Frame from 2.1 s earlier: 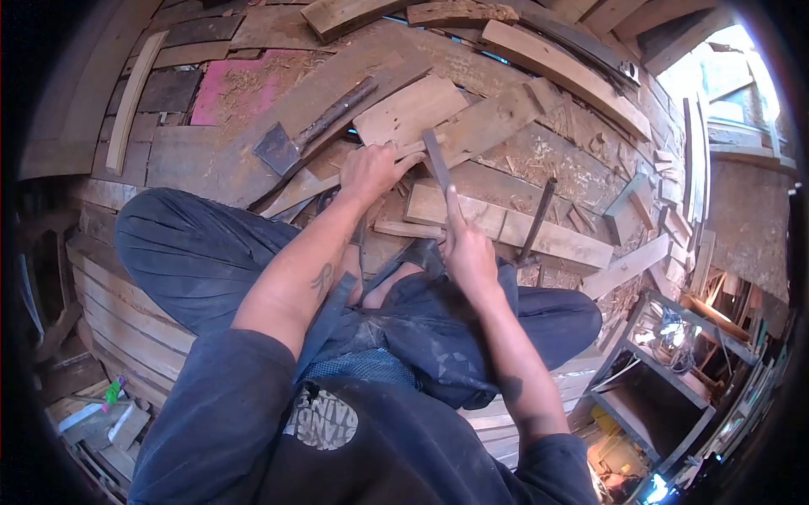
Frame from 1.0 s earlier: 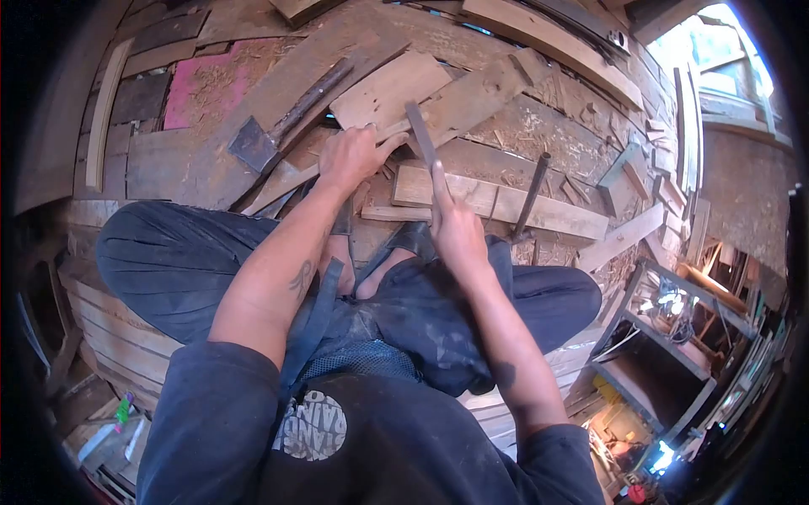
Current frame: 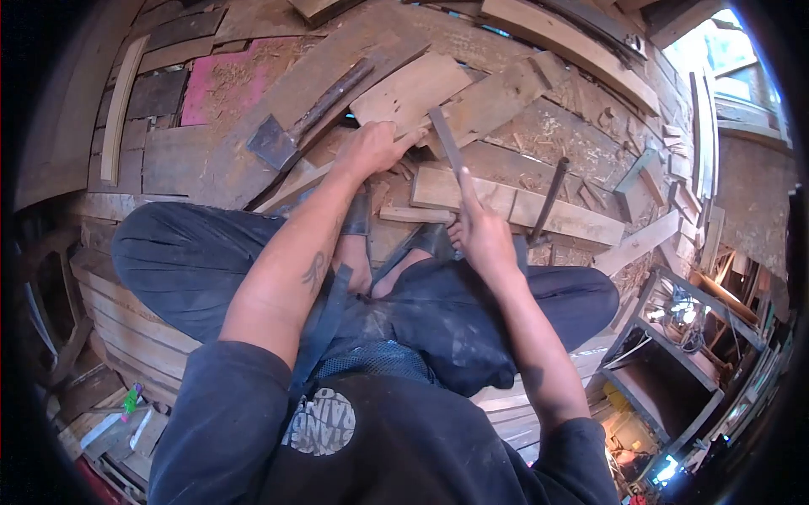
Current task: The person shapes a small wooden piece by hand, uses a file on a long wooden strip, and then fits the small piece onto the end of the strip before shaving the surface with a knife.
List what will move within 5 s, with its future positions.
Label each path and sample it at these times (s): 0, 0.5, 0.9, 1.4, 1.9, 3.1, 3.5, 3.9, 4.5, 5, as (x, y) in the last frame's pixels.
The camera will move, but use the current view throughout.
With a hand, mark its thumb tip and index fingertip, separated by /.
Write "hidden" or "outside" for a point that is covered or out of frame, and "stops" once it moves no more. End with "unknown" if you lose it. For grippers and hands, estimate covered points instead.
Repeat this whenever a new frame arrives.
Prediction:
flat metal file with red and black handle: (455, 158) (454, 144) (440, 107) (440, 107) (445, 118) (437, 103) (447, 125) (463, 170) (495, 167) (464, 164)
long thin wooden strip: (321, 173) (325, 171) (324, 171) (324, 172) (323, 167) (329, 157) (332, 156) (345, 150) (337, 175) (336, 178)
right hand: (464, 214)/(464, 168) (465, 197)/(464, 153) (449, 154)/(450, 111) (451, 153)/(450, 112) (452, 171)/(455, 128) (443, 149)/(446, 105) (454, 172)/(456, 132) (470, 215)/(470, 177) (495, 216)/(507, 177) (472, 217)/(473, 175)

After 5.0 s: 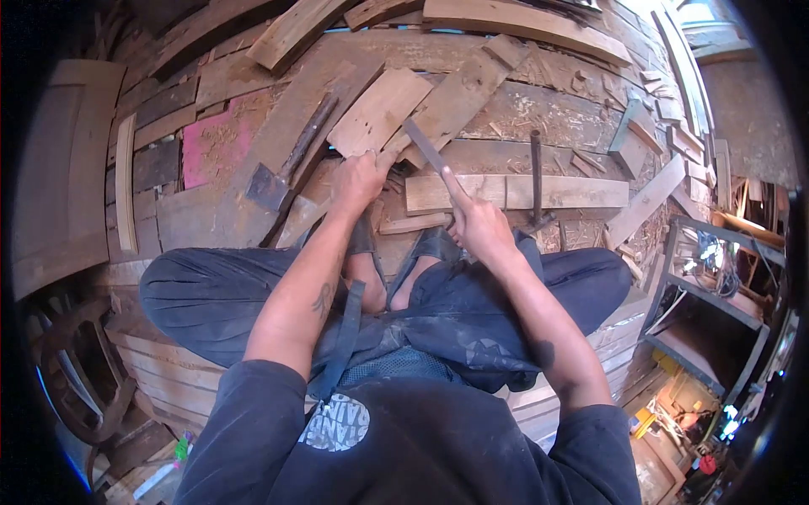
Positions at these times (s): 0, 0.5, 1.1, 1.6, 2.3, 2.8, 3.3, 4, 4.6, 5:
flat metal file with red and black handle: (437, 164) (445, 176) (438, 169) (426, 153) (438, 168) (421, 141) (401, 113) (413, 135) (421, 143) (441, 173)
right hand: (458, 212)/(448, 172) (470, 230)/(456, 187) (457, 216)/(450, 177) (446, 197)/(436, 157) (458, 218)/(449, 177) (442, 181)/(432, 143) (415, 146)/(409, 115) (429, 175)/(422, 138) (440, 187)/(430, 151) (462, 222)/(453, 181)

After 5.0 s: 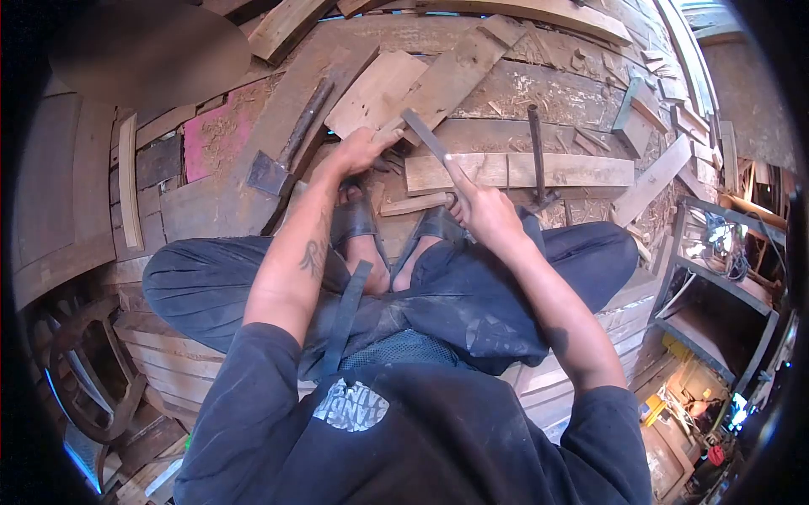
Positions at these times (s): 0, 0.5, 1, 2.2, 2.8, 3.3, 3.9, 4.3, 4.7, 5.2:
flat metal file with red and black handle: (439, 150) (406, 108) (412, 116) (435, 137) (442, 143) (421, 124) (418, 120) (406, 109) (434, 137) (411, 111)
left hand: (401, 134)/(382, 148) (406, 139)/(382, 144) (401, 136)/(378, 144) (392, 119)/(375, 153) (394, 123)/(373, 150) (400, 129)/(384, 143) stops
right hand: (462, 198)/(451, 157) (431, 146)/(417, 109) (440, 158)/(425, 122) (464, 182)/(448, 143) (467, 191)/(452, 148) (446, 166)/(433, 130) (443, 160)/(430, 124) (430, 146)/(418, 114) (457, 177)/(444, 145) (439, 152)/(422, 115)

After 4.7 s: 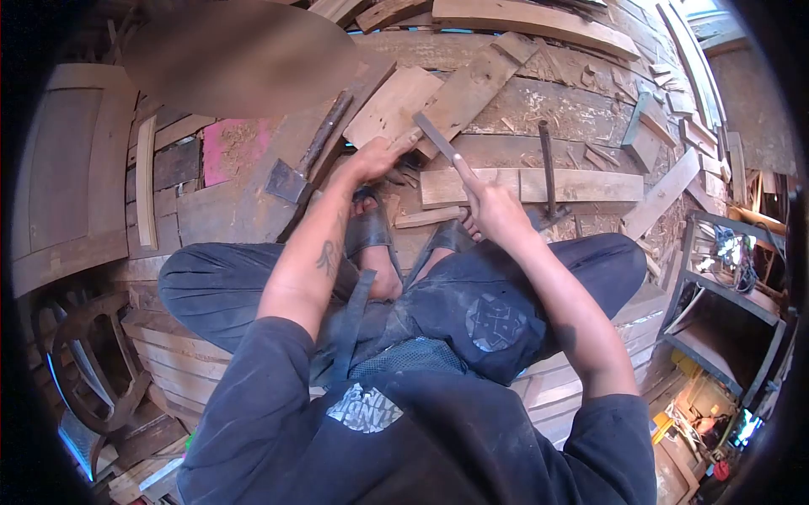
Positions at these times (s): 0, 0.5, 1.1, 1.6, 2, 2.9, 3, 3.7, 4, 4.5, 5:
flat metal file with red and black handle: (449, 151) (427, 125) (423, 118) (423, 120) (447, 156) (497, 147) (477, 153) (467, 169) stops
long thin wooden strip: (346, 181) (347, 188) (347, 184) (350, 187) (349, 187) (370, 176) stops
right hand: (471, 190)/(459, 159) (454, 166)/(438, 129) (449, 155)/(436, 120) (446, 157)/(435, 127) (465, 195)/(457, 163) (495, 172)/(522, 148) (476, 176)/(503, 146) (497, 180)/(501, 136) (501, 174)/(492, 177) (512, 171)/(504, 177) (506, 170)/(501, 175)

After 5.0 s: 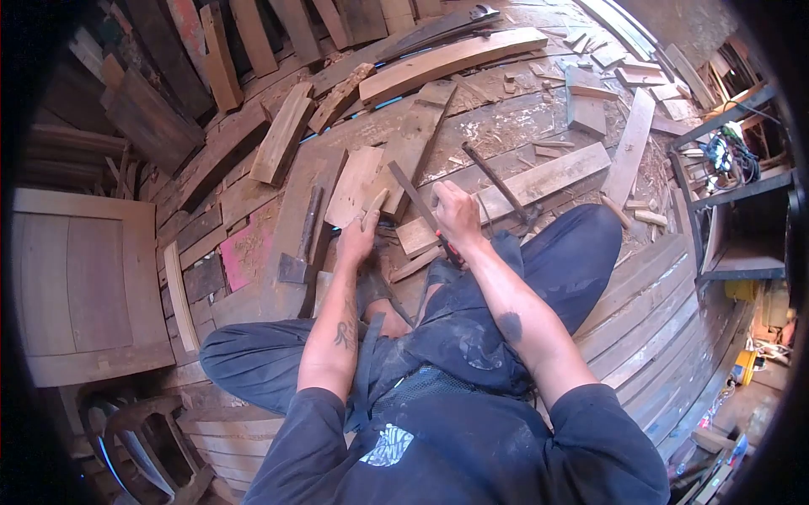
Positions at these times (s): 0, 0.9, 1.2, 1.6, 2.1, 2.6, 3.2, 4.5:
flat metal file with red and black handle: (422, 210) (422, 210) (422, 210) (422, 210) (422, 210) (422, 210) (422, 210) (404, 202)
right hand: (440, 195)/(439, 200) (426, 189)/(437, 153) (426, 189)/(437, 154) (449, 199)/(429, 155) (447, 195)/(427, 166) (448, 197)/(446, 202) (442, 192)/(438, 199) (416, 226)/(404, 200)

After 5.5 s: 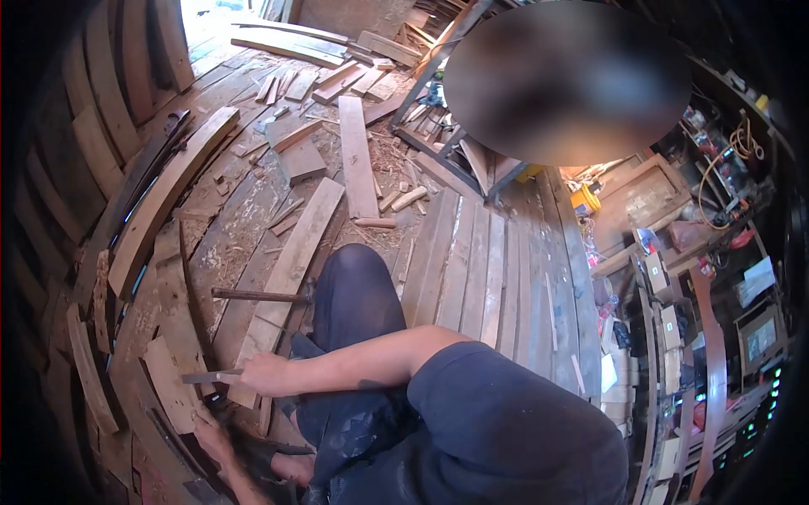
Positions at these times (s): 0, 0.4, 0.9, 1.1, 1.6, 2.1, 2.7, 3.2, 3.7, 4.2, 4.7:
flat metal file with red and black handle: (224, 376) (237, 364) (189, 381) (199, 380) (189, 382) (192, 366) (256, 338) stops
long thin wooden strip: (215, 439) (211, 437) (224, 468) (222, 469) (223, 467) (219, 462) (205, 414) (182, 416) (215, 443) (189, 432) (127, 430)
left hand: (200, 405)/(195, 411) (208, 412)/(205, 413) (201, 404)/(196, 414) (198, 405)/(197, 414) (198, 406)/(198, 414) (199, 407)/(197, 414) (195, 390)/(182, 388) (172, 385)/(162, 379) (213, 432)/(197, 420) outside unknown
right hand: (254, 386)/(222, 375) (247, 370)/(256, 368) (223, 384)/(190, 380) (237, 381)/(202, 379) (221, 385)/(190, 379) (218, 377)/(190, 365) (264, 349)/(262, 339) (249, 303)/(253, 295) (186, 399)/(192, 399) (266, 212)/(249, 225) (288, 201)/(276, 210)

